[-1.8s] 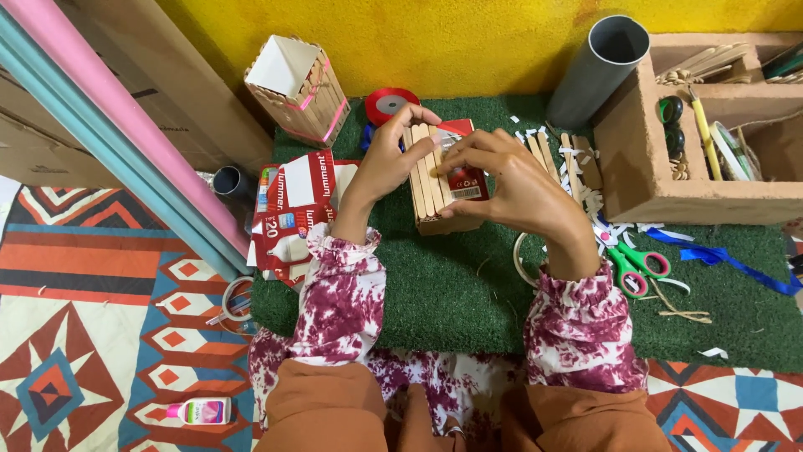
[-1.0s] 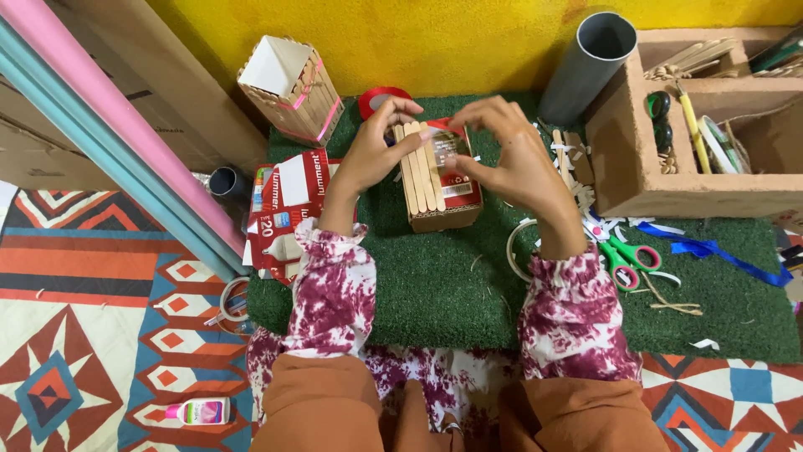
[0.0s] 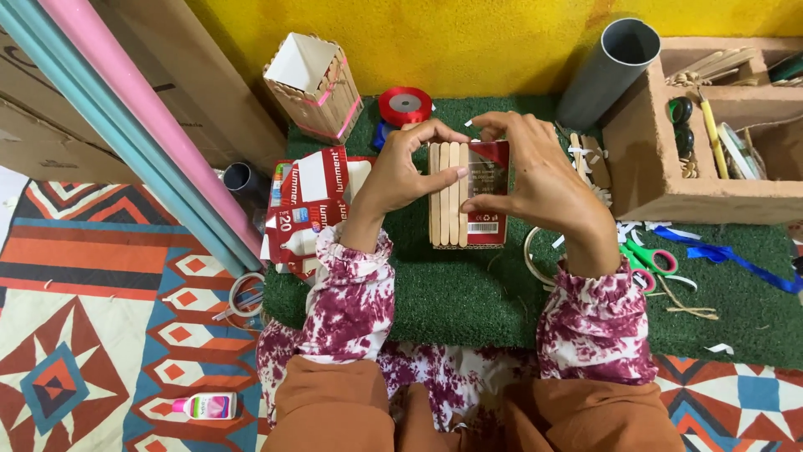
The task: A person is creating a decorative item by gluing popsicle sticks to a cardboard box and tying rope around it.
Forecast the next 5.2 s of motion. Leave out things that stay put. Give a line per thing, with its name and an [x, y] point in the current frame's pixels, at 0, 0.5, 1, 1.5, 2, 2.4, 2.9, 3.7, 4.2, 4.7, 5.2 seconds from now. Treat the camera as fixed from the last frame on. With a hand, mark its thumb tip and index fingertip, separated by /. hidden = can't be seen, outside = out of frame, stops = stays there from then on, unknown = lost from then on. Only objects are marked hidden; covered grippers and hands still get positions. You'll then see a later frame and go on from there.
red cardboard box partly covered with popsicle sticks: [467, 192] [464, 191] [464, 192] [459, 190] [457, 187] [458, 190] [457, 192] [454, 191] [458, 169] stops
left hand: [466, 174]/[466, 143] [461, 176]/[454, 140] [460, 175]/[445, 142] [458, 171]/[443, 139] [456, 184]/[441, 128] [453, 209]/[452, 138] [452, 208]/[449, 149] [442, 210]/[452, 156] [456, 110]/[461, 108] [396, 123]/[412, 103] [421, 146]/[415, 121]
right hand: [475, 211]/[473, 122] [473, 204]/[473, 131] [468, 219]/[463, 141] [461, 247]/[458, 137] [461, 247]/[457, 139] [460, 249]/[461, 128] [455, 250]/[457, 138] [452, 253]/[455, 136] [464, 164]/[477, 100] [487, 123]/[494, 109] [489, 124]/[491, 119]

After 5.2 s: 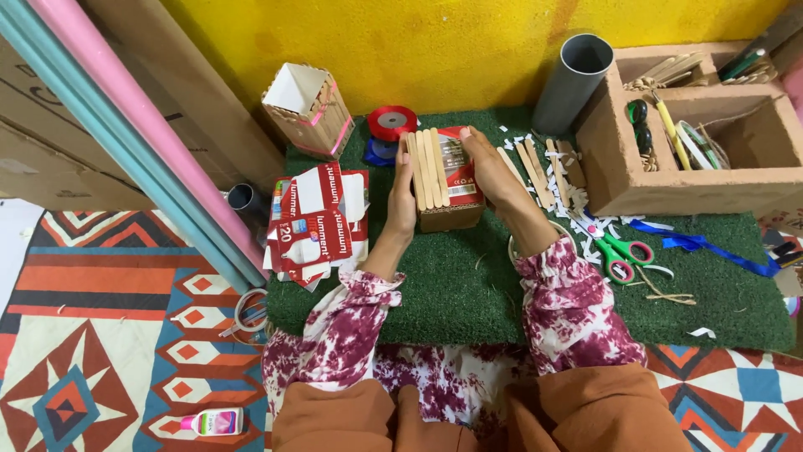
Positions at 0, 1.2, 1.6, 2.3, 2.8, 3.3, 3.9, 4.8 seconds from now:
red cardboard box partly covered with popsicle sticks: [444, 177] [447, 175] [445, 173] [454, 162] [418, 150] [407, 149] [435, 162] [448, 207]
left hand: [408, 155]/[402, 135] [397, 155]/[401, 132] [406, 155]/[402, 131] [441, 166]/[398, 120] [389, 142]/[395, 125] [353, 146]/[384, 129] [427, 180]/[414, 134] [452, 271]/[417, 184]
right hand: [464, 131]/[468, 129] [490, 127]/[472, 127] [467, 132]/[461, 129] [485, 119]/[477, 83] [467, 166]/[461, 89] [421, 214]/[408, 136] [484, 215]/[478, 103] [469, 198]/[463, 212]

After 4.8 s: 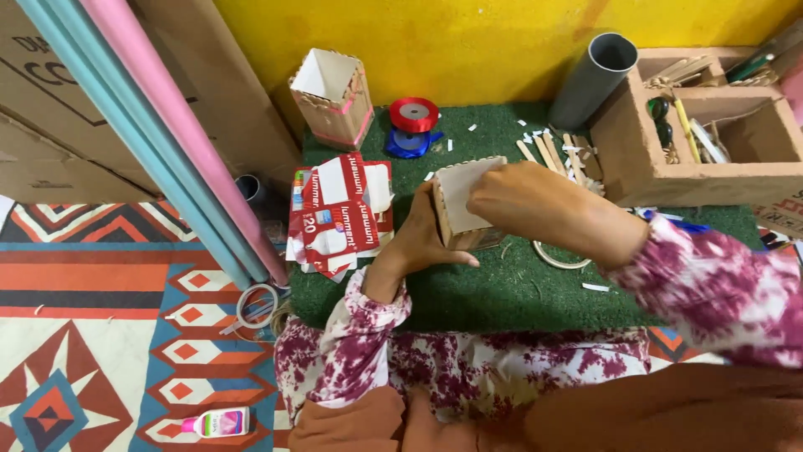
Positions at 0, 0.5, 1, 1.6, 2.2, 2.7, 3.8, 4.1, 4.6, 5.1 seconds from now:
red cardboard box partly covered with popsicle sticks: [469, 205] [476, 201] [486, 204] [486, 203] [483, 201] [478, 198] [486, 177] stops
left hand: [475, 266]/[438, 181] [477, 256]/[440, 177] [477, 255]/[443, 178] [475, 252]/[442, 176] [476, 254]/[443, 179] [476, 249]/[443, 178] [479, 232]/[453, 155] [482, 237]/[454, 161] [470, 212]/[438, 149] [491, 228]/[483, 218]
right hand: [495, 195]/[488, 209] [492, 210]/[487, 212] [491, 208]/[487, 209] [531, 252]/[525, 249] [489, 217]/[486, 214] [490, 216]/[489, 212] [514, 229]/[515, 193] [517, 226]/[517, 189] [565, 213]/[563, 189] [600, 223]/[593, 219]

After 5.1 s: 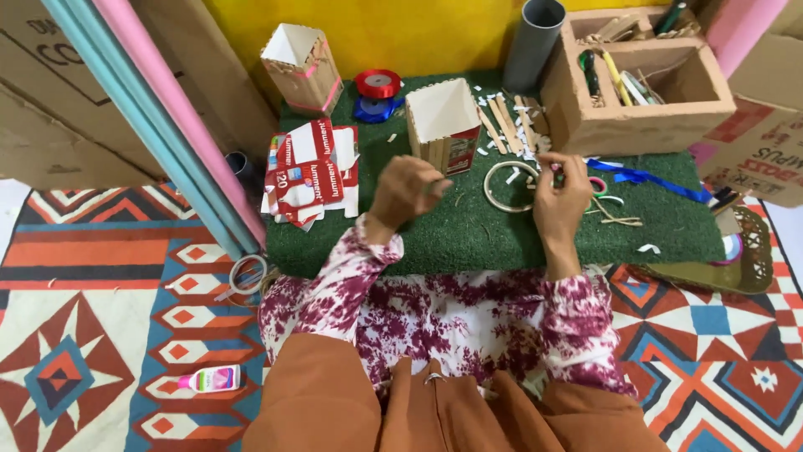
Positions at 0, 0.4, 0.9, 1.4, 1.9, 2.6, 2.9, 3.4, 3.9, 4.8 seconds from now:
thin white tape roll: [512, 186] [510, 183] [542, 167] [526, 166] [513, 171] [511, 170] [511, 171] [513, 169] stops
green-handled scissors: [595, 188] [595, 188] [595, 188] [595, 188] [567, 182] [575, 176] [559, 180] [531, 188] [528, 191] [560, 193]
left hand: [450, 182]/[442, 172] [462, 197]/[450, 194] [512, 193]/[512, 183] [510, 191]/[513, 183] [498, 181]/[499, 178] [496, 180]/[498, 170] [497, 181]/[498, 170] [500, 184]/[502, 170] [503, 191]/[506, 170] [502, 184]/[490, 165]
right hand: [544, 166]/[535, 161] [502, 204]/[507, 200] [546, 167]/[556, 156] [530, 171]/[539, 148] [575, 187]/[577, 180] [596, 197]/[599, 186] [576, 206]/[587, 171] [560, 218]/[560, 177] [561, 216]/[560, 186] [570, 215]/[588, 190]

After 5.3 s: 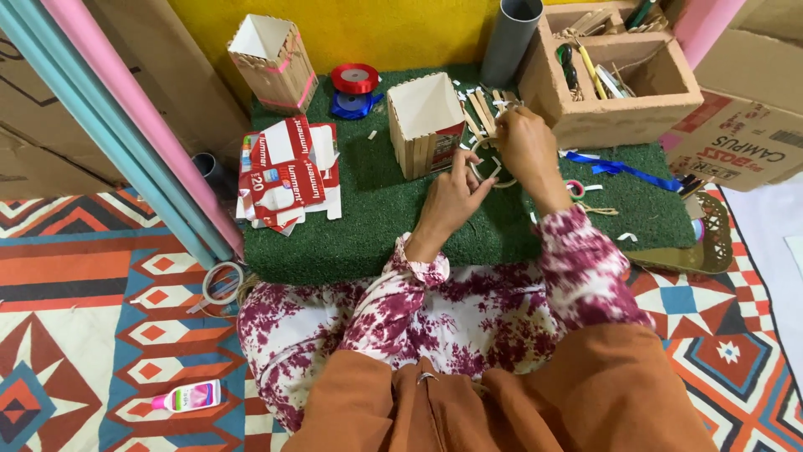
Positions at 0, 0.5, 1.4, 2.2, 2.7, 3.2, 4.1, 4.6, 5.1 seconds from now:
wooden popsicle stick: hidden [487, 100] [480, 149] [478, 149] [479, 153] [473, 165] [465, 172] stops
left hand: [490, 180]/[475, 163] [477, 161]/[474, 156] [474, 162]/[477, 160] [482, 166]/[485, 165] [485, 168]/[487, 166] [479, 167]/[474, 177] [469, 171]/[464, 176] [470, 176]/[464, 182] [470, 179]/[461, 185]
right hand: [504, 131]/[503, 128] [496, 112]/[500, 113] [491, 169]/[482, 162] [489, 170]/[476, 173] [489, 169]/[480, 177] [484, 175]/[480, 190] [483, 174]/[481, 168] [481, 176]/[477, 174] [482, 177]/[477, 175]

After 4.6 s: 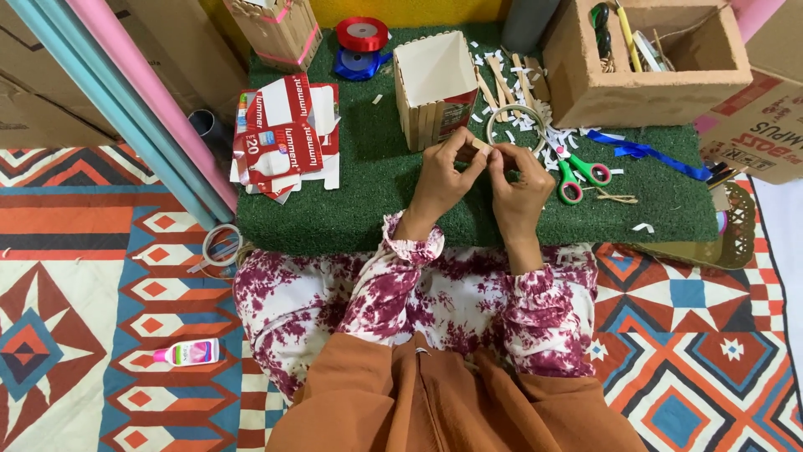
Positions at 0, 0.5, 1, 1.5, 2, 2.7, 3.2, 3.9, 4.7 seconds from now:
wooden popsicle stick: [482, 146] [481, 147] [480, 147] [481, 147] [480, 146] [486, 153] [484, 153] [466, 143] [446, 127]
left hand: [486, 147]/[478, 154] [485, 150]/[475, 156] [484, 150]/[476, 158] [483, 150]/[475, 160] [481, 149]/[474, 158] [490, 156]/[480, 164] [489, 154]/[480, 161] [465, 144]/[461, 152] [447, 104]/[446, 85]
right hand: [497, 148]/[493, 145] [498, 149]/[494, 146] [499, 150]/[496, 146] [496, 154]/[495, 148] [495, 152]/[491, 150] [502, 152]/[502, 157] [503, 151]/[503, 156] [491, 159]/[491, 144] [450, 145]/[446, 139]

